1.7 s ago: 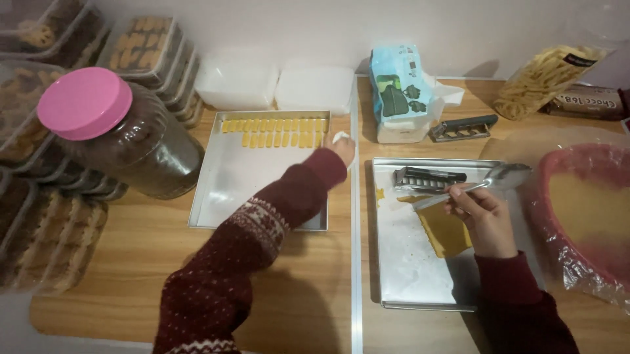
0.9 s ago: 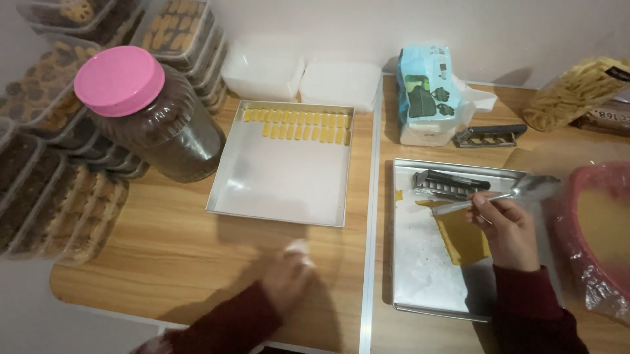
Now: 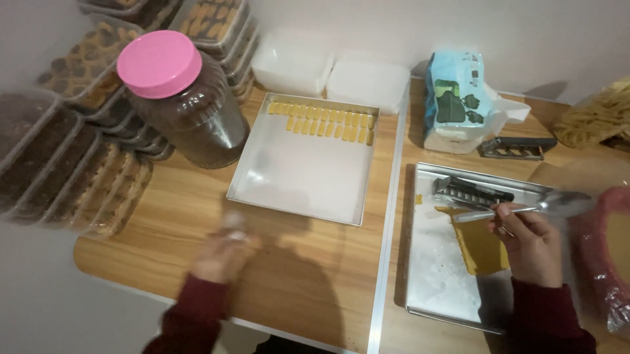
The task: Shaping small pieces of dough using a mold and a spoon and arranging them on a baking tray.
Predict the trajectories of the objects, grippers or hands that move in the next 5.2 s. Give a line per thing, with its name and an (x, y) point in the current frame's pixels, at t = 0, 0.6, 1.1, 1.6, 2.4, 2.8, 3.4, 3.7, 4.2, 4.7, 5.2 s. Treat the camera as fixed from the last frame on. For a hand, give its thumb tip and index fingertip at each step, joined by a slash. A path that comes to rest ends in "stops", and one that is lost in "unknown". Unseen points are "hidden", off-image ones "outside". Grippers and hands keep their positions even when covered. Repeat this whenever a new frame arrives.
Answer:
crumpled white tissue: (235, 232) (115, 270) (293, 196) outside outside hidden hidden hidden hidden hidden hidden
metal spoon: (525, 209) (535, 205) (550, 210) (573, 213) (565, 216) (556, 211) (589, 193) (479, 208) (433, 228) (425, 235) (437, 233)
left hand: (223, 251)/(235, 244) (120, 248)/(117, 251) (273, 218)/(284, 193) outside outside (477, 228)/(487, 195) (438, 246)/(445, 224) (430, 259)/(425, 258) (408, 255)/(409, 263) (411, 251)/(414, 260) (414, 249)/(421, 251)
right hand: (502, 211)/(498, 211) (509, 207)/(502, 211) (505, 206)/(496, 209) (508, 203)/(498, 206) (507, 200)/(495, 205) (517, 203)/(509, 202) (534, 207)/(522, 211) (444, 242)/(453, 247) (428, 248)/(443, 264) (417, 261)/(425, 268) (502, 210)/(492, 189)

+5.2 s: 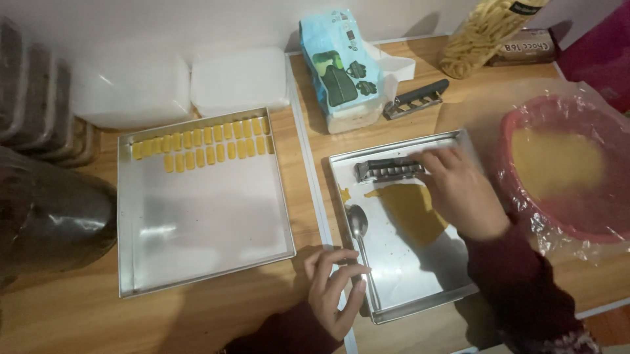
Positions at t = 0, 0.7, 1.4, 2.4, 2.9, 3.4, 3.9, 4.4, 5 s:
black-handled dough mold with narrow slots: (391, 170) (414, 166) (417, 210) (419, 214) stops
left hand: (360, 279)/(368, 274) (355, 280)/(366, 276) (353, 231)/(384, 187) (372, 211)/(403, 179) stops
right hand: (428, 182)/(412, 164) (431, 171)/(430, 153) (425, 219)/(429, 202) (426, 219)/(429, 201) (427, 218)/(428, 206) stops

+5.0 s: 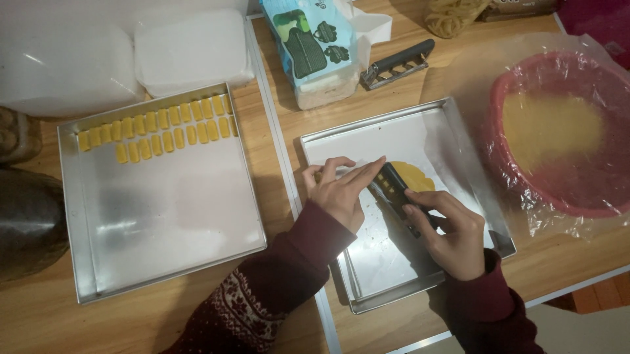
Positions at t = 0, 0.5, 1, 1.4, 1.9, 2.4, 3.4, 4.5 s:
left hand: (348, 198)/(382, 164) (347, 197)/(383, 165) (349, 196)/(382, 165) (350, 197)/(382, 164) (351, 194)/(382, 164) (351, 196)/(388, 165) (356, 193)/(391, 167) (359, 191)/(393, 168)

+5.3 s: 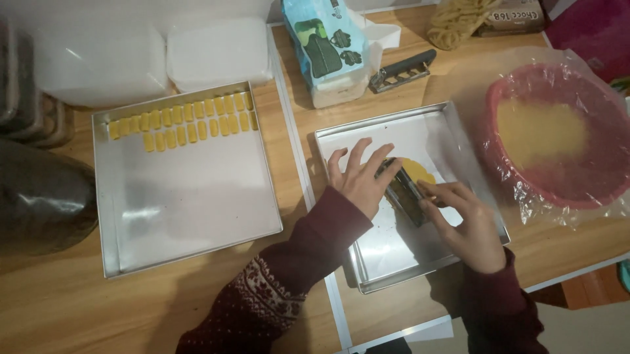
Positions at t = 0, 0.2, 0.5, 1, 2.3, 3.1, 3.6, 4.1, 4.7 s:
metal spoon: (360, 264) (360, 264) (360, 264) (360, 264) hidden hidden (350, 229) (352, 229) (495, 169)
black-handled dough mold with narrow slots: (405, 193) (404, 193) (406, 195) (405, 195) (401, 207) (403, 192) stops
left hand: (365, 185)/(400, 162) (371, 182)/(398, 169) (375, 181)/(398, 168) (374, 183)/(397, 171) (394, 165)/(407, 156) (342, 183)/(386, 152) (319, 213)/(334, 198) (321, 211)/(335, 203) (325, 208)/(339, 207)
right hand: (418, 202)/(419, 185) (420, 208)/(420, 193) (421, 208)/(419, 200) (418, 209)/(420, 200) (442, 210)/(436, 203) (428, 204)/(440, 199) (347, 231)/(358, 227) (347, 230)/(351, 226) (482, 148)/(469, 163)

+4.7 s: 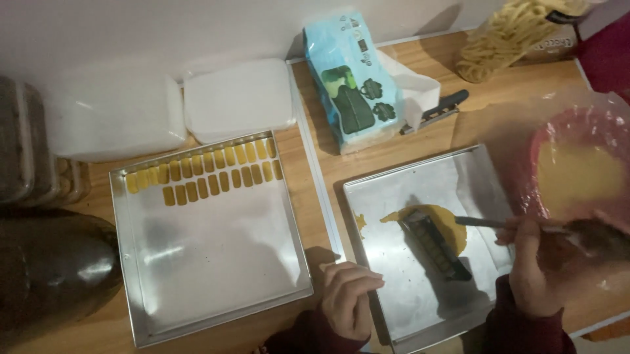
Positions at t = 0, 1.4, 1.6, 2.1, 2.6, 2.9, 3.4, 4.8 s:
metal spoon: (537, 228) (471, 213) (474, 213) (482, 217) (476, 221) (474, 221) (480, 220) (490, 217)
left hand: (362, 281)/(380, 283) (362, 267)/(379, 272) (360, 269)/(379, 273) (370, 271)/(387, 273) stops
right hand: (529, 216)/(513, 231) (470, 205)/(490, 196) (466, 203)/(465, 207) (477, 211)/(500, 202) (474, 212)/(472, 209) (474, 215)/(460, 215) (479, 210)/(479, 215) (482, 210)/(512, 204)

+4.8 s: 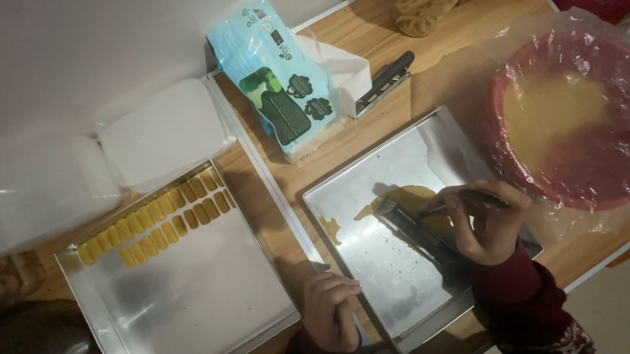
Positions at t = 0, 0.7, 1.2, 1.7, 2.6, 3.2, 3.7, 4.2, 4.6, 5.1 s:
metal spoon: (457, 203) (457, 208) (458, 215) (465, 215) (460, 210) (463, 212) (467, 208) (467, 214) (471, 219) (475, 216)
right hand: (448, 196)/(474, 187) (448, 206)/(477, 196) (454, 211)/(466, 205) (452, 205)/(464, 209) (468, 207)/(484, 200) (470, 205)/(487, 199) (471, 198)/(491, 190) (472, 209)/(492, 205) (474, 214)/(495, 204) (482, 205)/(497, 199)

